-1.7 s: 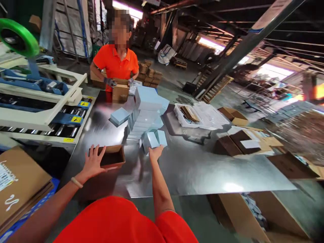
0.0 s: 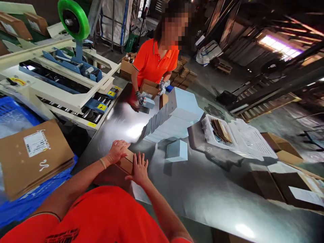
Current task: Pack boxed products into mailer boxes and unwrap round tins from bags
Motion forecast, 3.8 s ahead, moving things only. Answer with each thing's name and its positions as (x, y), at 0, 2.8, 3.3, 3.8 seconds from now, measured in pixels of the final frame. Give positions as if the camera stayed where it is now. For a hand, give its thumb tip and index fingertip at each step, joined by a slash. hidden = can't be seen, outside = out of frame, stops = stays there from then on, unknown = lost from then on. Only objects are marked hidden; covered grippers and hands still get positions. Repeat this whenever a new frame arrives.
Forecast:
brown cardboard mailer box: (34, 155) (125, 158) (138, 158) (145, 159)
right hand: (127, 177)/(134, 154) (144, 167)/(140, 157) (134, 166)/(132, 166) (154, 151)/(153, 147)

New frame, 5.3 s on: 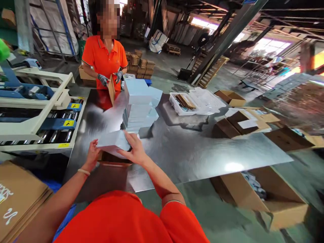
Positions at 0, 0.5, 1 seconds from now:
light blue product box: (113, 142) (117, 156) (117, 156)
right hand: (118, 152)/(122, 133) (129, 158)/(130, 156) (124, 157)/(126, 145)

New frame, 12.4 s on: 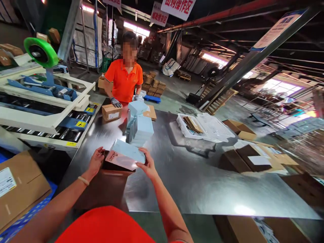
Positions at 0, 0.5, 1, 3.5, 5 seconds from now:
brown cardboard mailer box: (117, 169) (123, 168) (127, 167) hidden hidden
light blue product box: (125, 155) (121, 167) (121, 167) hidden hidden
brown cardboard mailer box: (20, 186) (20, 186) (20, 186) (62, 199) hidden
left hand: (105, 155)/(103, 148) (113, 159)/(110, 159) (120, 169)/(116, 168) (90, 168)/(91, 169) unknown
right hand: (135, 163)/(136, 150) (132, 169)/(132, 168) (127, 173)/(127, 169) (121, 163)/(121, 164) unknown

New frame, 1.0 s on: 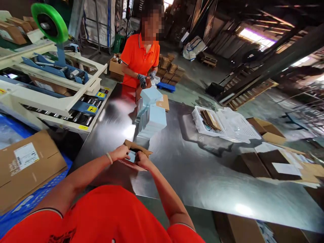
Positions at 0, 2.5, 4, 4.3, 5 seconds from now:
brown cardboard mailer box: (29, 165) (72, 186) hidden (88, 187) (110, 149)
left hand: (129, 158)/(124, 156) (100, 154)/(101, 154) unknown
right hand: (135, 162)/(135, 158) (130, 152)/(129, 153) unknown

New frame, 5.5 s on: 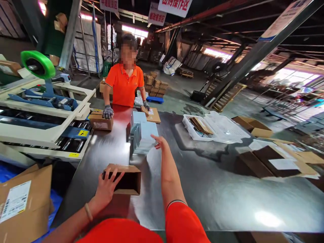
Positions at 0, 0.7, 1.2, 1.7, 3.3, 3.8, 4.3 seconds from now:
brown cardboard mailer box: (123, 180) (122, 173) (127, 169) (128, 170) hidden hidden hidden
light blue product box: (149, 132) (127, 156) (126, 167) (126, 167) hidden hidden hidden
brown cardboard mailer box: (21, 206) (21, 206) (21, 206) (21, 206) hidden (57, 204) (108, 163)
stack of flat brown mailer boxes: hidden hidden hidden hidden outside (19, 203) (27, 213)
left hand: (109, 185)/(123, 172) (112, 153)/(111, 150) (117, 161)/(115, 161) (121, 168)/(119, 163) unknown
right hand: (151, 133)/(155, 138) (138, 164)/(141, 149) (137, 170)/(139, 167) (132, 163)/(134, 156) unknown

